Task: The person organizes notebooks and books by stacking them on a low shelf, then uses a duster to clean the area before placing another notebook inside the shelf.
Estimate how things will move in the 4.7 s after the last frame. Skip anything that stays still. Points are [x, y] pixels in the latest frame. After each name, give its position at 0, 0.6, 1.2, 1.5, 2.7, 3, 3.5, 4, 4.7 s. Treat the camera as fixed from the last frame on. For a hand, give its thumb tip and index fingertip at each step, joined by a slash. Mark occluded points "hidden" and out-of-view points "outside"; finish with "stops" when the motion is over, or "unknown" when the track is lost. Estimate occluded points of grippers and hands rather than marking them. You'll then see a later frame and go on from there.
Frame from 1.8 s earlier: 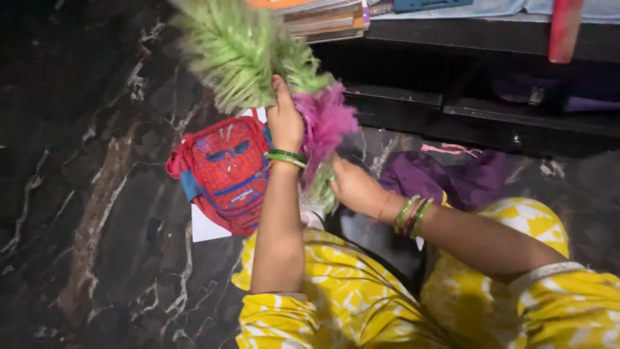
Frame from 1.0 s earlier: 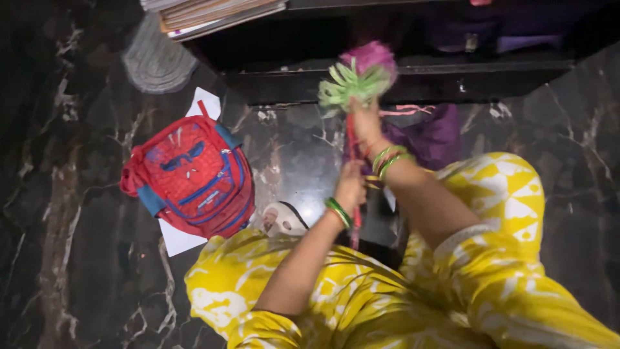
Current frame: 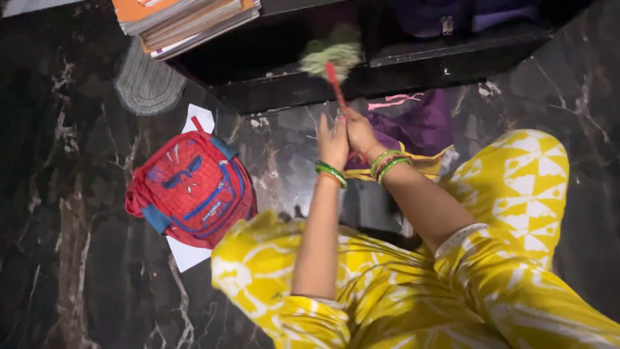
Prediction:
green and pink feather duster: [331, 66] [347, 30] [340, 31] [352, 39] [207, 82] [207, 51] [271, 88] [337, 41] [333, 47]
left hand: [343, 119]/[325, 113] [341, 136]/[329, 129] [317, 130]/[287, 114] [350, 113]/[321, 89] [324, 79]/[287, 58] [332, 88]/[296, 61] [355, 121]/[325, 91] [349, 110]/[343, 105] [340, 64]/[326, 60]
right hand: [349, 109]/[347, 107] [353, 88]/[357, 76] [354, 94]/[357, 84] [341, 138]/[332, 131] [271, 153]/[266, 133] [246, 106]/[244, 88] [320, 181]/[323, 164] [340, 100]/[339, 85] [336, 61]/[334, 48]

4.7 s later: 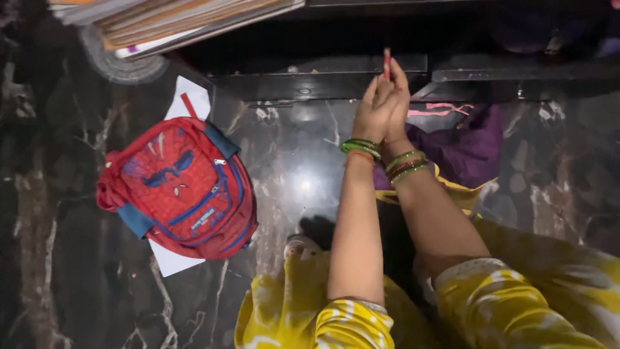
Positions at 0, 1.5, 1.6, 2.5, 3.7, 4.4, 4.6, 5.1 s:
green and pink feather duster: [387, 60] hidden hidden [387, 80] [331, 58] hidden hidden hidden
left hand: [397, 91]/[375, 76] [307, 119]/[285, 113] [302, 125]/[282, 121] [373, 139]/[354, 129] [365, 155]/[359, 140] [369, 143]/[348, 128] [355, 141]/[337, 129] [334, 143]/[326, 133]
right hand: [387, 79]/[387, 61] [378, 5]/outside [375, 2]/outside [407, 173]/[411, 155] [354, 166]/[349, 146] [383, 42]/[388, 32] outside outside

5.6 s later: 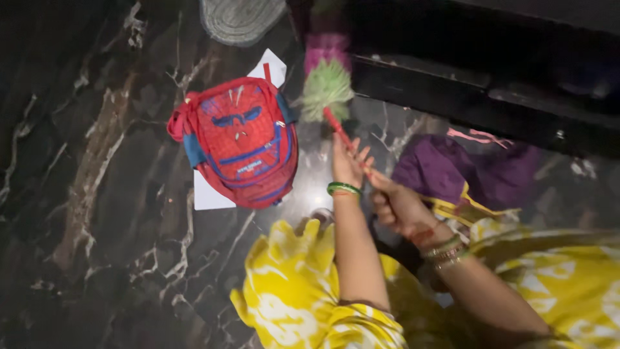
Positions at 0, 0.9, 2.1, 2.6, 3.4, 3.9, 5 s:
green and pink feather duster: [326, 92] [411, 83] [363, 46] [388, 62] [429, 88] [422, 83] [493, 61]
left hand: [334, 133]/[350, 137] [376, 159]/[352, 125] [388, 137]/[372, 106] [415, 97]/[402, 60] [406, 101]/[392, 61] [371, 148]/[353, 115] [444, 123]/[428, 85]
right hand: [377, 178]/[367, 169] [421, 143]/[421, 135] [374, 116]/[379, 105] [400, 10]/[406, 2] [375, 147]/[392, 141] [421, 182]/[416, 174] [458, 120]/[455, 111]

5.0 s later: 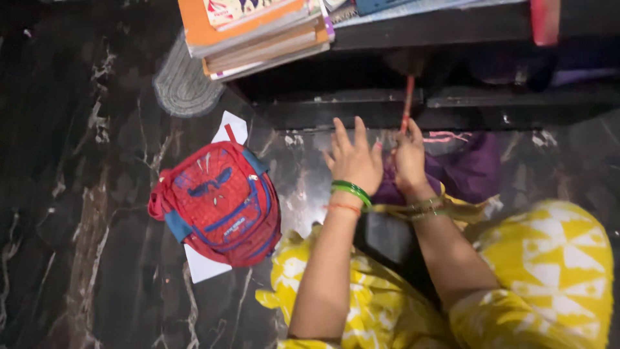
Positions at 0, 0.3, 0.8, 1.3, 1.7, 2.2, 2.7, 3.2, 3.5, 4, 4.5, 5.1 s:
green and pink feather duster: [411, 78] [396, 84] [368, 98] [331, 116] [338, 171] [310, 226] [309, 221] [210, 246] [183, 286] [228, 286] stops
stack of notebooks with floral cover: [257, 31] [257, 31] [257, 31] [257, 31] [257, 31] [257, 31] [257, 31] [257, 31] [257, 31] [257, 31] [258, 3] outside
left hand: [379, 146]/[357, 117] [384, 130]/[358, 101] [395, 133]/[376, 97] [419, 149]/[382, 107] [413, 172]/[374, 129] [418, 170]/[371, 129] [411, 164]/[407, 144] [251, 158]/[255, 162] [234, 211]/[233, 217] [240, 136]/[215, 125] [203, 42]/[209, 33] [243, 30]/[218, 43]
right hand: [399, 134]/[394, 126] [391, 82]/[396, 65] [365, 77]/[367, 81] [460, 176]/[444, 150] [490, 190]/[468, 162] [443, 213]/[426, 199] [422, 192]/[403, 173] [311, 177]/[309, 138] [307, 190]/[299, 152] [310, 92]/[317, 55] outside/[325, 1] outside/[330, 8]

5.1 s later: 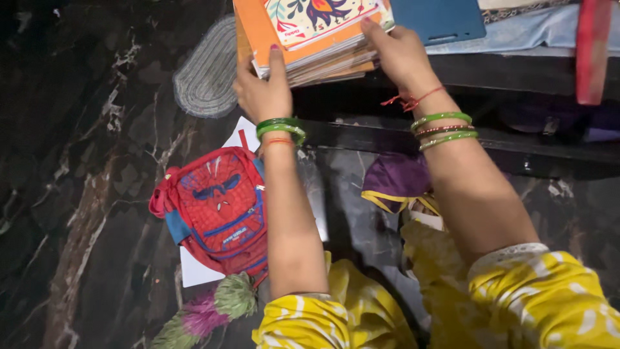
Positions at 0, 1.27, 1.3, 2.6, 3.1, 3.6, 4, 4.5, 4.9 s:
stack of notebooks with floral cover: [312, 31] [346, 33] [350, 33] [496, 38] [495, 42] [499, 52] [466, 56] stops
brown notebook with white label: hidden hidden hidden [305, 26] [305, 26] [305, 26] [307, 31] [298, 35] [276, 37]
left hand: [277, 53]/[249, 59] [267, 79]/[252, 72] [271, 82]/[261, 70] [429, 80]/[399, 76] [430, 62]/[397, 59] [398, 61]/[397, 71] [289, 66]/[301, 62] [296, 80]/[301, 82] [275, 78]/[257, 65]
right hand: [365, 22]/[368, 43] [377, 36]/[358, 43] [378, 37]/[361, 43] [530, 29]/[506, 44] [532, 31]/[535, 53] [371, 69]/[387, 16] [306, 97]/[316, 56] [309, 76]/[338, 42] [310, 64]/[317, 54]

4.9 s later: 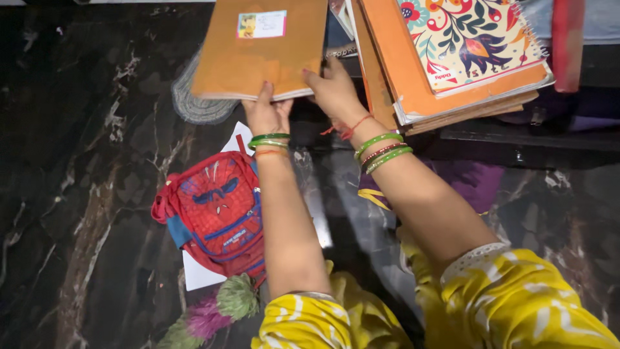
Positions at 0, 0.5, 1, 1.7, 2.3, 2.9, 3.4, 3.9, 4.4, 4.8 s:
stack of notebooks with floral cover: [455, 53] [455, 53] [455, 53] [455, 53] [455, 53] [455, 53] [455, 53] [455, 53] [455, 53] [486, 75]
brown notebook with white label: [263, 44] [170, 110] [306, 168] [334, 120] [316, 114] [313, 113] [319, 112] [315, 102] stops
left hand: [269, 82]/[251, 69] [216, 168]/[219, 146] [309, 206]/[309, 192] [278, 140]/[268, 135] [290, 134]/[282, 129] [289, 131]/[284, 131] [295, 130]/[288, 130] [325, 98]/[321, 94] [364, 115]/[364, 102] [362, 113]/[367, 101]
right hand: [304, 68]/[312, 56] [243, 119]/[237, 79] [341, 179]/[339, 183] [375, 150]/[366, 149] [371, 150]/[375, 147] [358, 147]/[371, 123] [364, 148]/[381, 126] [396, 214]/[384, 180] [406, 147]/[420, 74] [404, 122]/[400, 84]

